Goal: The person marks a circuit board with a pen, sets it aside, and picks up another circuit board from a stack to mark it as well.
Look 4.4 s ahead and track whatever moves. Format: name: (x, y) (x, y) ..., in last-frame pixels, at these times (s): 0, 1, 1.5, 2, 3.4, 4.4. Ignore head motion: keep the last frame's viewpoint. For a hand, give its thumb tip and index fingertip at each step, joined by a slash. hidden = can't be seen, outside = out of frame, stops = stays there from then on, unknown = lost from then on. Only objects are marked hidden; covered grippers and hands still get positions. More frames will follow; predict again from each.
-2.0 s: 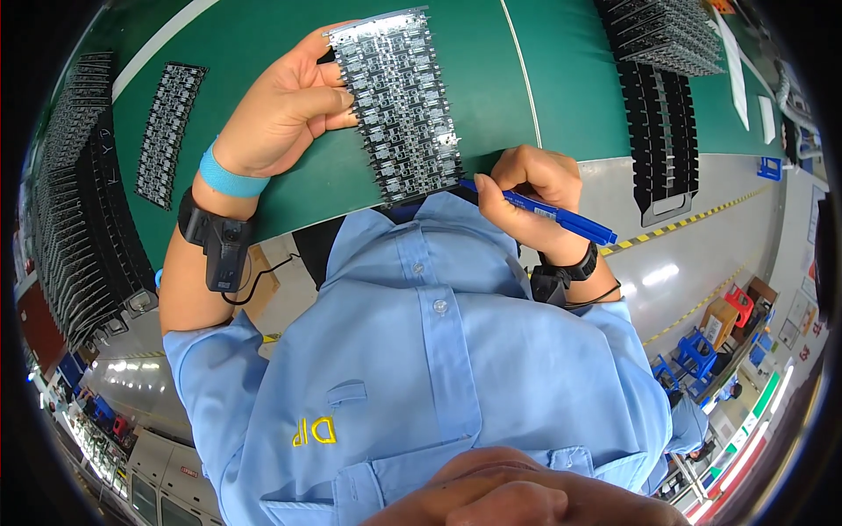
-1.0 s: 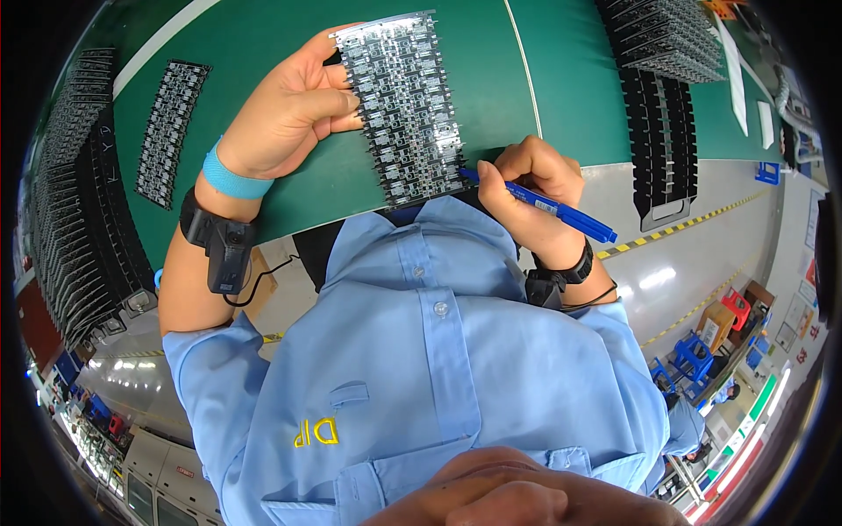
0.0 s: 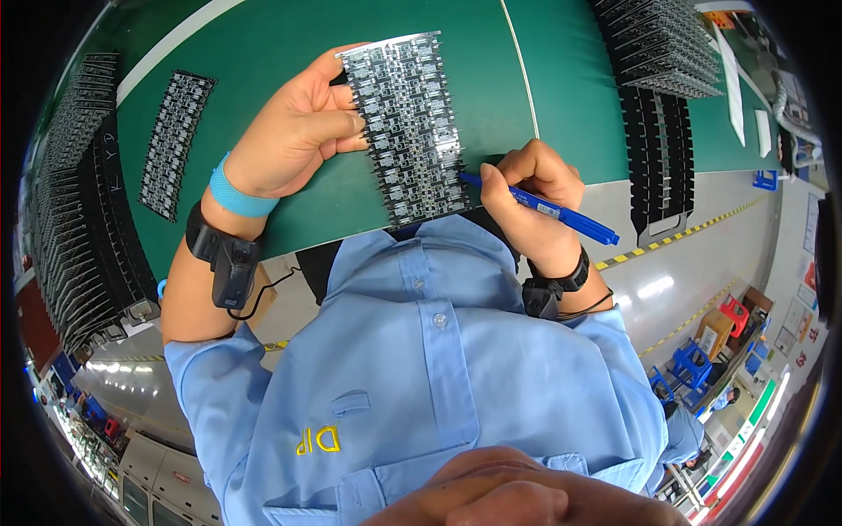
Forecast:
circuit board panel: (408, 133) (408, 132) (409, 133) (411, 134) (414, 149) (414, 149)
blue marker pen: (545, 209) (552, 200) (543, 196) (542, 195) (541, 200) (540, 188)
left hand: (365, 118)/(387, 50) (363, 119)/(388, 51) (365, 120)/(391, 53) (365, 121)/(390, 54) (369, 137)/(397, 64) (366, 140)/(401, 64)
right hand: (483, 171)/(508, 187) (492, 162)/(517, 179) (478, 154)/(507, 173) (477, 156)/(506, 174) (479, 161)/(503, 176) (478, 146)/(503, 164)

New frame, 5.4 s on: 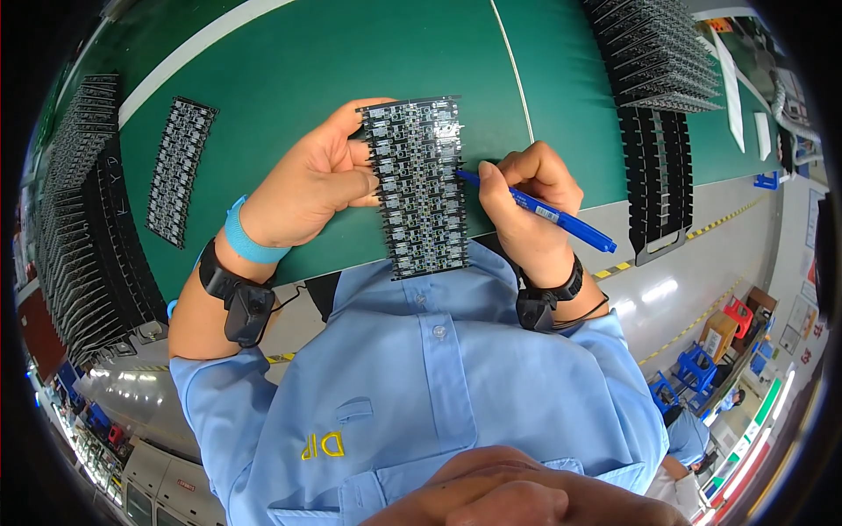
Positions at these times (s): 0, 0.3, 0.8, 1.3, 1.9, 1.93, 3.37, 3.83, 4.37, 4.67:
blue marker pen: (542, 210) (540, 210) (545, 206) (542, 203) (552, 192) (551, 190) (551, 177) (544, 173) (548, 175) (562, 192)
right hand: (479, 171)/(506, 188) (481, 169)/(506, 186) (486, 165)/(513, 183) (481, 162)/(506, 177) (490, 149)/(517, 167) (490, 146)/(517, 164) (489, 126)/(514, 148) (480, 125)/(506, 143) (487, 124)/(509, 145) (490, 159)/(521, 146)

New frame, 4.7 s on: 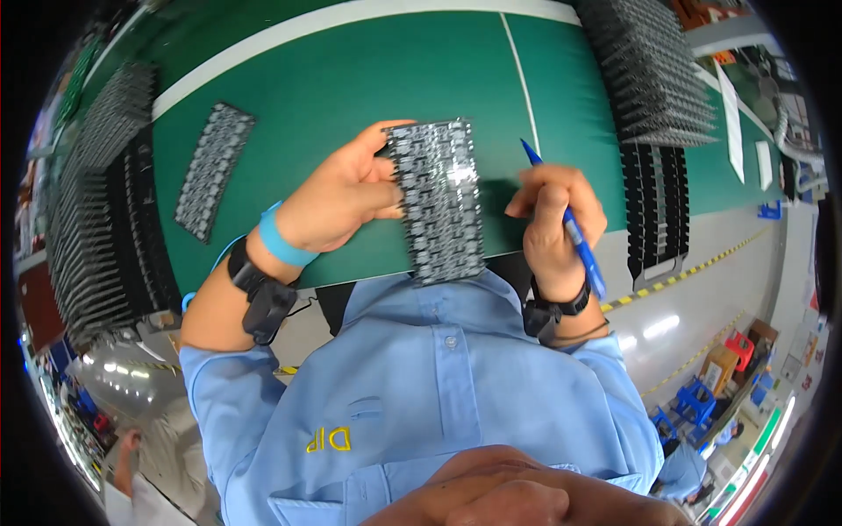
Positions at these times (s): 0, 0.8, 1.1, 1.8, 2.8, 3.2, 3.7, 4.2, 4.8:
circuit board panel: (438, 203) (545, 144) (552, 160) stops
circuit board panel: (210, 168) (223, 145) (214, 144) (435, 224) (449, 229) stops
blue marker pen: (568, 221) (573, 186) (549, 227) (510, 210) (511, 217) (501, 224) (496, 226) (498, 223) (500, 210)
left hand: (401, 196)/(426, 128) (243, 171)/(199, 120) (249, 180)/(186, 126) (424, 183)/(427, 137) (424, 199)/(442, 159) stops
right hand: (508, 189)/(535, 179) (544, 193)/(572, 157) (492, 227)/(538, 188) (474, 174)/(499, 174) (443, 184)/(471, 187) (440, 181)/(474, 201) (438, 183)/(468, 203) (435, 182)/(467, 199) (432, 169)/(466, 188)

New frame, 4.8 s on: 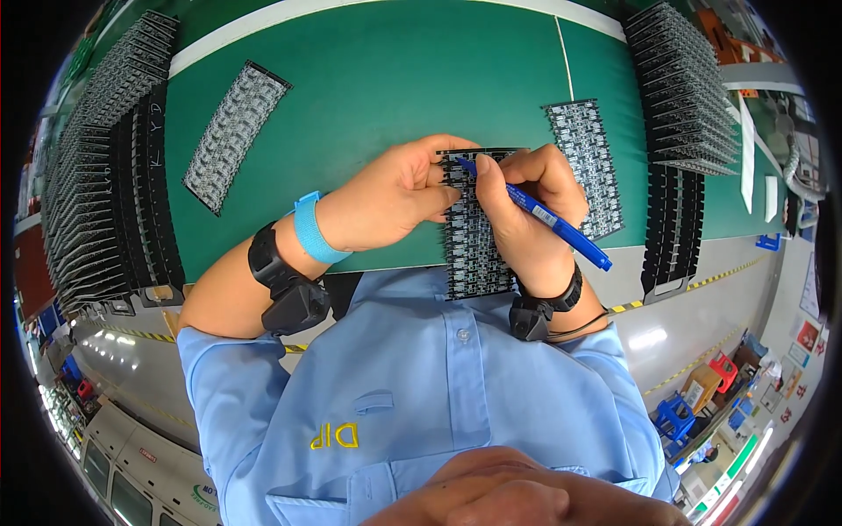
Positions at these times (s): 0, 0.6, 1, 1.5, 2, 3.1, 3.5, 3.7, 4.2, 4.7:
blue marker pen: (539, 212) (532, 212) (543, 219) (534, 225) (531, 224) (530, 237) (538, 239) (542, 247) stops
right hand: (475, 162)/(508, 185) (471, 163)/(505, 183) (481, 170)/(514, 191) (477, 177)/(508, 196) (474, 176)/(505, 195) (474, 191)/(504, 210) (479, 194)/(510, 212) (485, 201)/(514, 219) unknown

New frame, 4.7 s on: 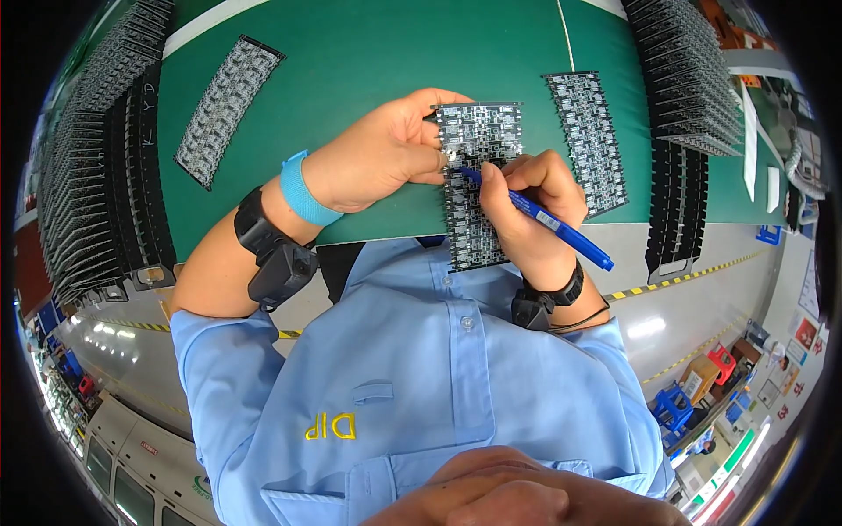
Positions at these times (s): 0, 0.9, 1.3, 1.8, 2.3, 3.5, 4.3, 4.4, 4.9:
circuit board panel: (480, 187) (481, 181) (480, 181) (479, 179) (479, 180) (481, 178) (479, 172) stops
blue marker pen: (541, 217) (530, 226) (526, 222) (539, 235) (530, 236) (529, 250) (544, 255) (538, 253) (531, 254)
left hand: (445, 159)/(482, 112) (447, 151)/(476, 110) (448, 150)/(477, 109) (449, 148)/(479, 109) (448, 148)/(478, 108) (447, 146)/(477, 103) (447, 137)/(472, 99) stops
right hand: (479, 171)/(513, 190) (474, 181)/(504, 198) (472, 179)/(501, 196) (483, 189)/(513, 207) (475, 192)/(505, 210) (477, 207)/(505, 225) (489, 211)/(518, 229) (485, 211)/(514, 229) (479, 210)/(505, 229)

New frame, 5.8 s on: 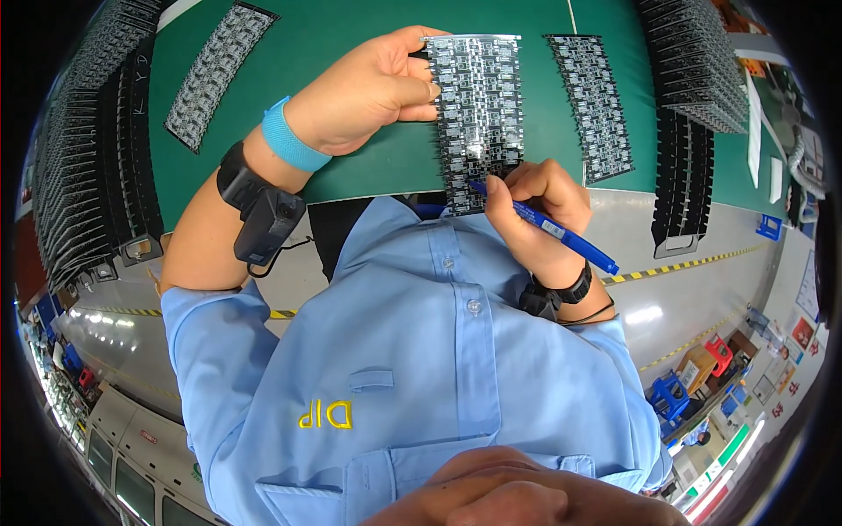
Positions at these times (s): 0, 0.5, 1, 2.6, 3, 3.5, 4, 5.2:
circuit board panel: (478, 122) (476, 123) (476, 124) (474, 123) (462, 113) stops
blue marker pen: (546, 226) (532, 227) hidden (575, 227) (583, 225) (580, 229) (576, 229) (578, 221)
left hand: (446, 83)/(466, 52) (447, 78)/(466, 49) (449, 79)/(468, 50) (440, 79)/(458, 46) (423, 72)/(445, 36) (415, 76)/(439, 36) stops

